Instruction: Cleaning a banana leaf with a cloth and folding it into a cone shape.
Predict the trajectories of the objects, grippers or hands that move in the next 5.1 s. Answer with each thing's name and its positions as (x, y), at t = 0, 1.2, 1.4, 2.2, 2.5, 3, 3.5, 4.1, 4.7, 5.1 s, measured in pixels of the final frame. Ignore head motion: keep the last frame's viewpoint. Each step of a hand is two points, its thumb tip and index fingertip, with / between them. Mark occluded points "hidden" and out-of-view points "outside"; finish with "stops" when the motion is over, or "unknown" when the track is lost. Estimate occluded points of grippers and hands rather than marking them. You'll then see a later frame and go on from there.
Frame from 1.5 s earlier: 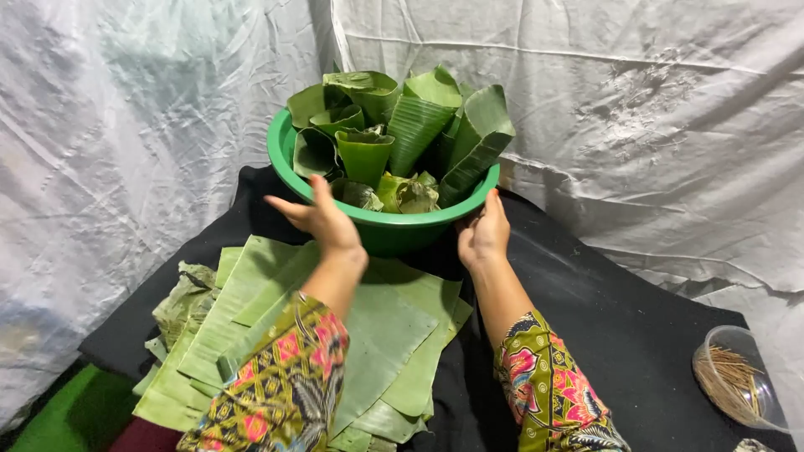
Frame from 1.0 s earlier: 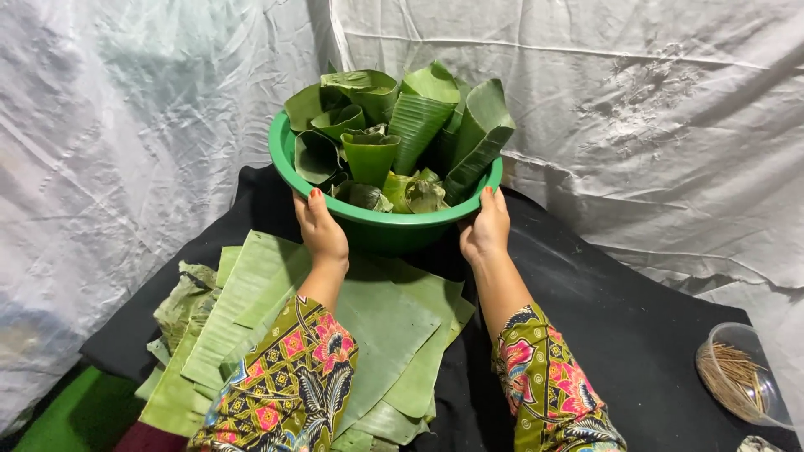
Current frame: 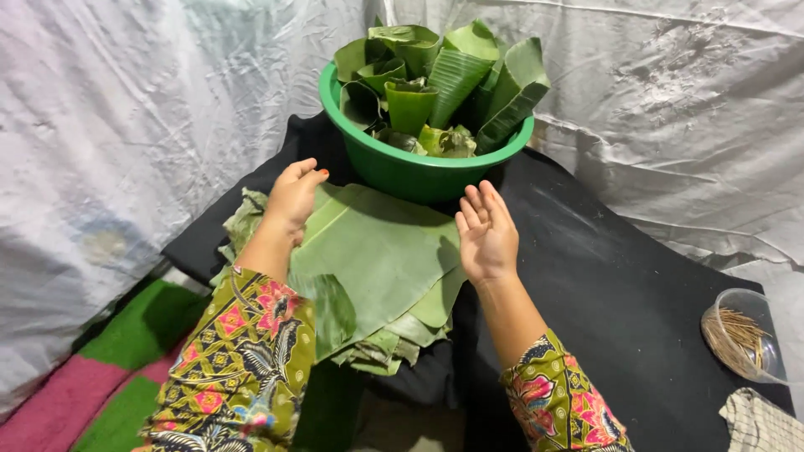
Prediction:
tapered banana leaf sheet: (371, 261) (378, 273) (384, 277) (411, 287) (448, 291) (526, 306) (596, 330) (615, 350) (613, 349) (617, 340)
left hand: (324, 170)/(312, 161) (306, 277)/(298, 265) (323, 294)/(313, 279) (353, 318)/(346, 273) (385, 321)/(381, 272) (458, 334)/(456, 283) (528, 349)/(527, 300) (559, 359)/(556, 316) (562, 351)/(552, 314) (569, 344)/(562, 308)
right hand: (491, 195)/(488, 180) (442, 286)/(449, 262) (434, 292)/(441, 264) (453, 306)/(471, 265) (483, 314)/(507, 271) (559, 339)/(587, 297) (625, 369)/(665, 328) (651, 383)/(686, 347) (674, 383)/(697, 360) (685, 370)/(697, 350)

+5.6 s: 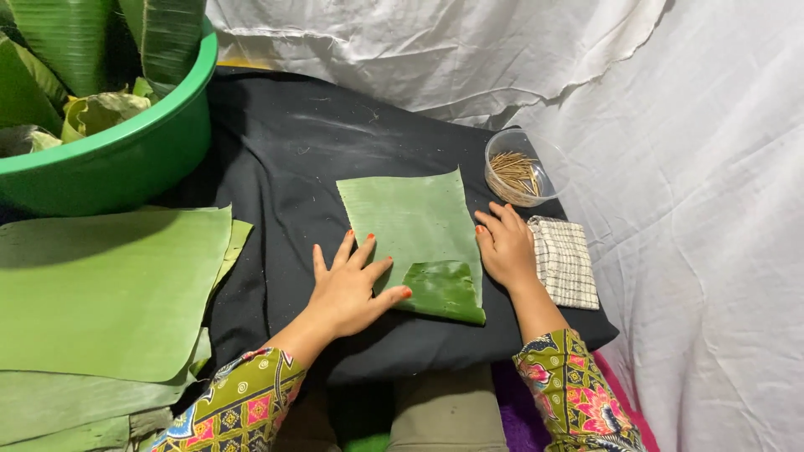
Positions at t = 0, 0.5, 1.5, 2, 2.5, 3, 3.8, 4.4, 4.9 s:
tapered banana leaf sheet: (417, 245) (412, 234) (412, 243) (405, 240) (401, 254) stops
white checkered cloth: (563, 262) (563, 262) (563, 262) (563, 262) (563, 262) (563, 262) (563, 257) (351, 282) (363, 284)
left hand: (403, 291)/(387, 266) (375, 281)/(377, 262) (383, 304)/(393, 292) (354, 280)/(372, 282) (357, 309)/(351, 319) (347, 331)/(346, 253) (348, 347)/(350, 255) (346, 340)/(336, 256) (345, 340)/(342, 251)
right hand: (478, 227)/(477, 215) (455, 250)/(453, 225) (442, 255)/(456, 218) (445, 252)/(454, 220) (449, 249)/(455, 221) (449, 250)/(455, 221) (543, 261)/(558, 235) (336, 307)/(343, 263) (347, 309)/(354, 269)

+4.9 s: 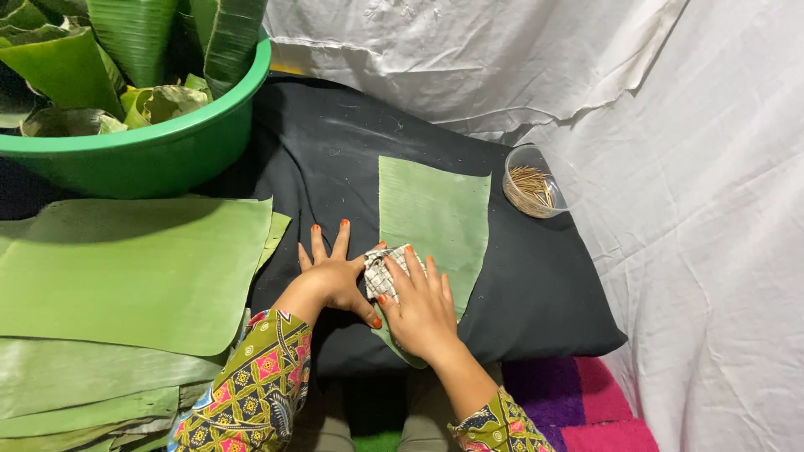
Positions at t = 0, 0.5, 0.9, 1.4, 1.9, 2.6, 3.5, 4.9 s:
white checkered cloth: (397, 276) (436, 260) (437, 261) (409, 250) (460, 227) (422, 217) (462, 204) (427, 190)
right hand: (384, 297)/(389, 261) (427, 276)/(436, 244) (411, 273)/(431, 239) (389, 266)/(398, 231) (446, 238)/(456, 208) (405, 227)/(416, 199) (450, 214)/(457, 192) (412, 199)/(422, 175)

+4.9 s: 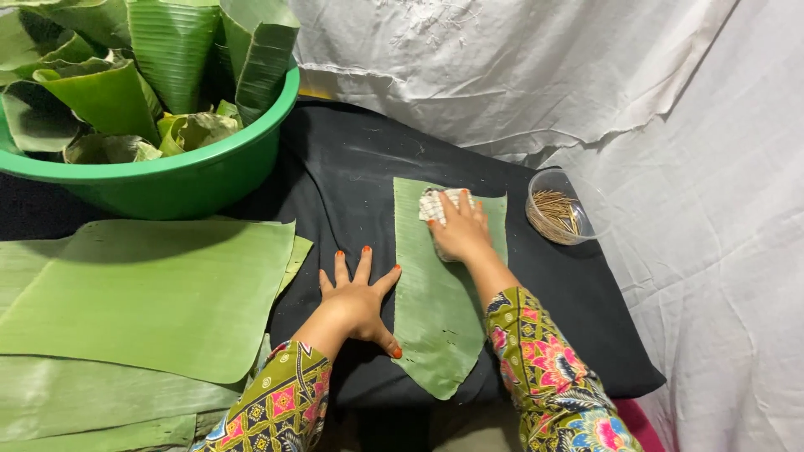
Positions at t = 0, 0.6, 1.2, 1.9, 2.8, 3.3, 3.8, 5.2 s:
white checkered cloth: (447, 213) (415, 206) (477, 205) (416, 211) (458, 216) (453, 231) (483, 234) (477, 260)
right hand: (432, 221)/(443, 196) (407, 216)/(411, 190) (468, 211)/(475, 190) (407, 222)/(410, 195) (448, 224)/(452, 201) (437, 248)/(445, 215) (473, 249)/(477, 218) (462, 276)/(470, 240)

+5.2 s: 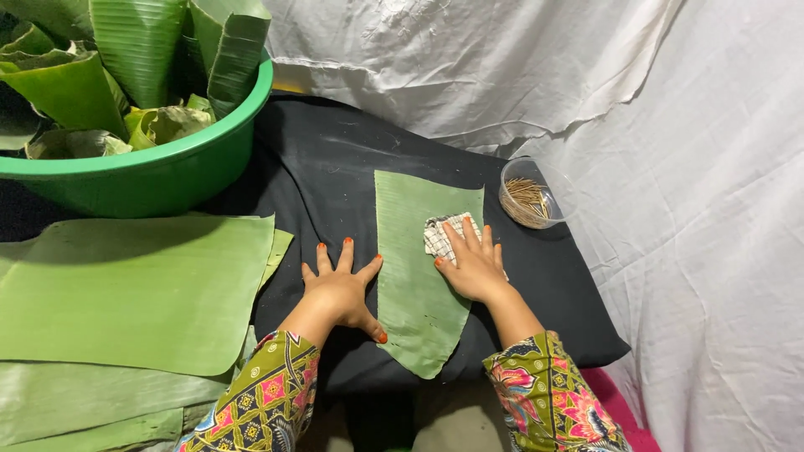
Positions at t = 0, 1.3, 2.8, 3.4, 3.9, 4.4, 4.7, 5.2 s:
white checkered cloth: (455, 244) (440, 267) (476, 287) (442, 276) (442, 276) (428, 253) (410, 238) (402, 233)
left hand: (387, 343)/(377, 261) (386, 342)/(376, 260) (385, 350)/(377, 263) (387, 348)/(377, 262) (434, 299)/(421, 246) (467, 276)/(453, 245) (448, 258)/(434, 231) (440, 252)/(425, 228)
right hand: (441, 259)/(448, 226) (429, 289)/(428, 253) (476, 308)/(471, 273) (470, 263)/(469, 239) stops

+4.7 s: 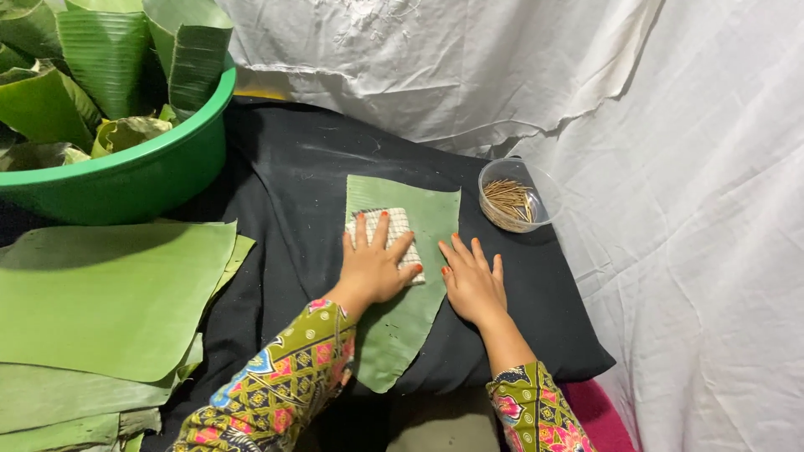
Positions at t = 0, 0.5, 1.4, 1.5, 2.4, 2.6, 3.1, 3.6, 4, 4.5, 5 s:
white checkered cloth: (383, 245) (376, 239) (363, 210) (366, 211) (367, 200) (366, 203) (399, 233) (369, 238) (355, 241) (405, 282) (369, 283)
left hand: (419, 266)/(409, 237) (412, 260)/(400, 234) (396, 227)/(384, 201) (399, 228)/(387, 201) (400, 216)/(389, 189) (399, 219)/(387, 191) (432, 259)/(423, 223) (400, 264)/(393, 226) (390, 263)/(380, 231) (435, 323)/(434, 275) (397, 323)/(395, 276)

